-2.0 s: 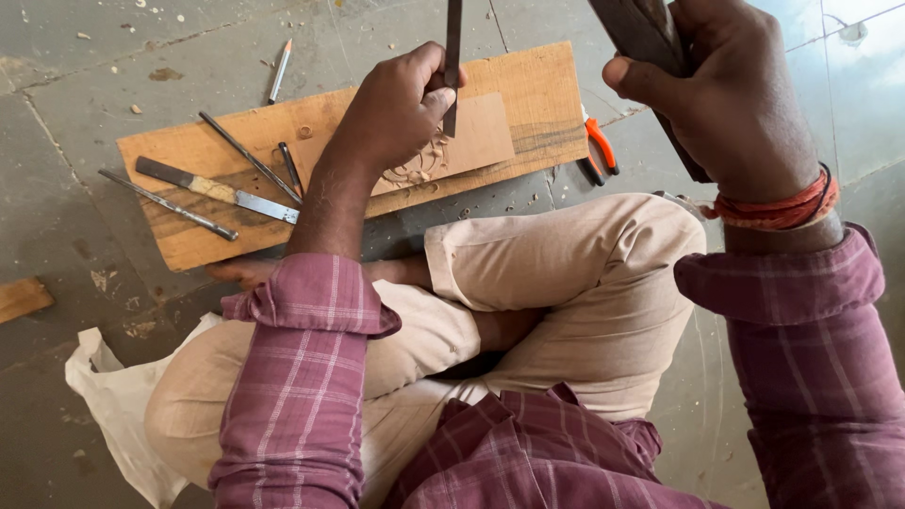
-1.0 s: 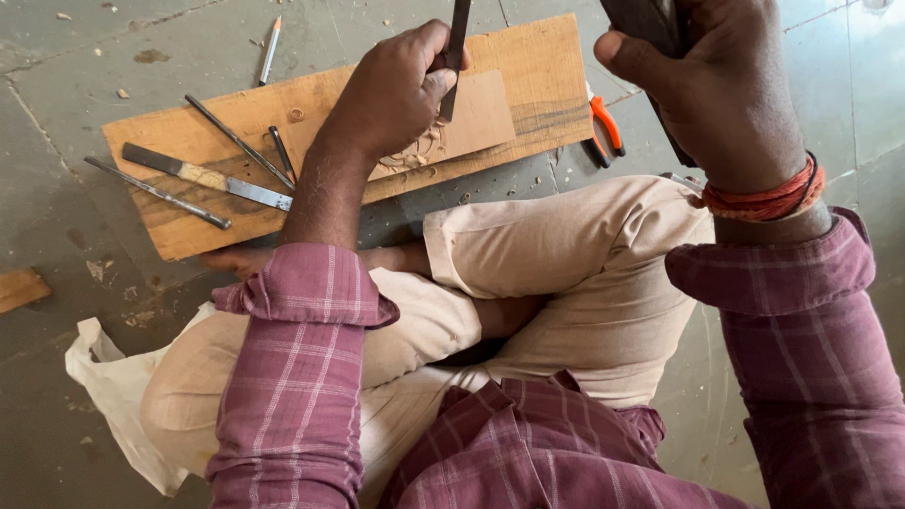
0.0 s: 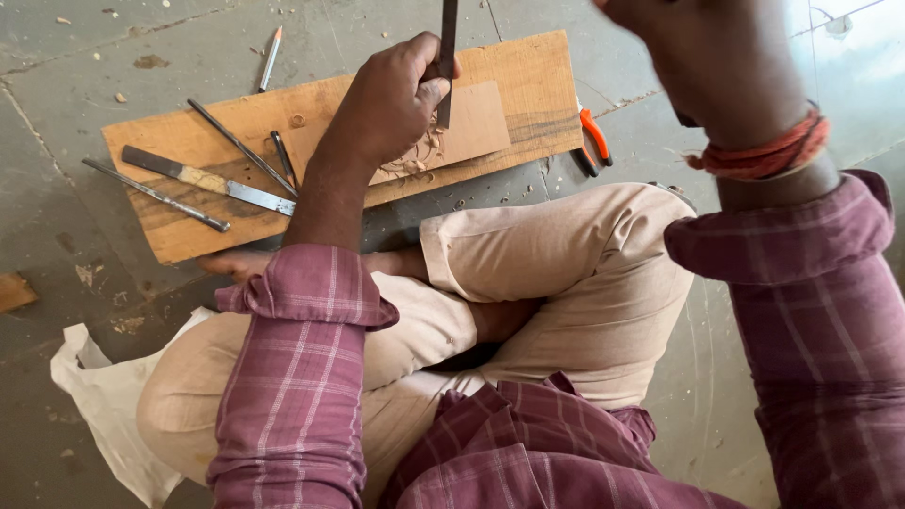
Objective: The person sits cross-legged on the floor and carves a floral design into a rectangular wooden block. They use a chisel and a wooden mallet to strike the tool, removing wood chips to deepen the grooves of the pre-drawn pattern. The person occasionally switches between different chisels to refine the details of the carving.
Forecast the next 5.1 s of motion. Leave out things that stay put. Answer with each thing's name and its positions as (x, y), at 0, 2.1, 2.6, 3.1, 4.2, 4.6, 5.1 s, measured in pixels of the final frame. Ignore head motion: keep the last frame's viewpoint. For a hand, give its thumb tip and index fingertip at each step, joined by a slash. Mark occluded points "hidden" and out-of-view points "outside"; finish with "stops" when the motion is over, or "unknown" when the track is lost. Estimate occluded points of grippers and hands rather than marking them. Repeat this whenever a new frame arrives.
flat dark metal chisel: (447, 54) (439, 67) (438, 72) (445, 72) (448, 78) (458, 87) (414, 98)
dark wooden mallet stick: (684, 116) hidden (553, 16) hidden (636, 55) (610, 55) (612, 122)
left hand: (441, 83)/(446, 70) (441, 90)/(440, 82) (440, 94)/(439, 86) (446, 101)/(445, 89) (449, 99)/(444, 90) (453, 107)/(455, 94) (420, 120)/(420, 111)

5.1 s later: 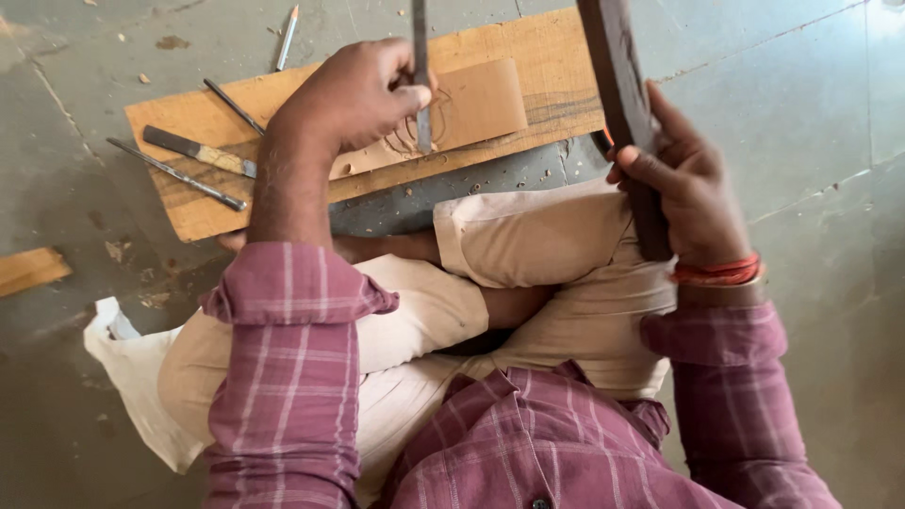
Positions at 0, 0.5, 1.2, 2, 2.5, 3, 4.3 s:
flat dark metal chisel: (421, 73) (400, 99) (430, 164) (499, 150) (505, 146) (503, 143) (501, 140)
dark wooden mallet stick: (624, 102) (658, 108) (653, 104) (586, 160) (575, 165) (629, 157) (583, 139)
left hand: (427, 96)/(428, 87) (409, 102)/(403, 96) (458, 148)/(448, 150) (516, 147)/(507, 147) (512, 139)/(508, 138) stops
right hand: (623, 152)/(647, 80) (649, 126)/(672, 70) (647, 123)/(675, 69) (550, 241)/(589, 179) (529, 248)/(594, 192) (555, 234)/(640, 184) (539, 225)/(584, 171)

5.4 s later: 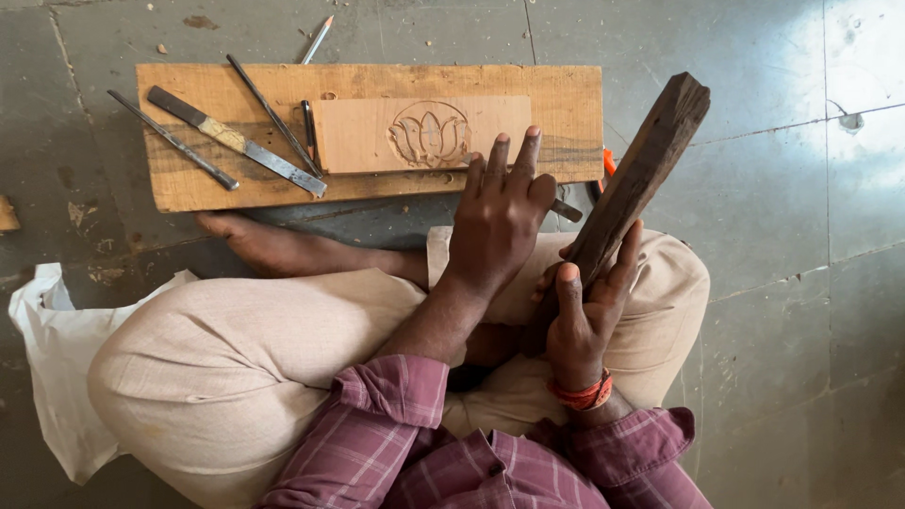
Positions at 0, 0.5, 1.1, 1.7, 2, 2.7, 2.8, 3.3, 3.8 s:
flat dark metal chisel: (525, 189) (530, 181) (524, 209) (510, 201) (504, 201) (537, 198) (549, 208) (534, 160) (520, 159)
dark wooden mallet stick: (626, 201) (618, 202) (632, 201) (650, 230) (628, 221) (631, 206) (644, 209) stops
left hand: (538, 181)/(525, 189) (544, 176)/(534, 175) (546, 202)/(532, 211) (522, 200)/(518, 197) (512, 201)/(511, 199) (543, 185)/(536, 189) (564, 207)/(556, 202) (564, 148)/(553, 156) (559, 139)/(544, 155)
right hand: (568, 270)/(636, 225) (558, 279)/(635, 236) (569, 269)/(642, 231) (565, 293)/(653, 256) (549, 291)/(631, 253) (570, 273)/(636, 232) (580, 266)/(646, 232) (584, 271)/(646, 228) (597, 264)/(655, 222)

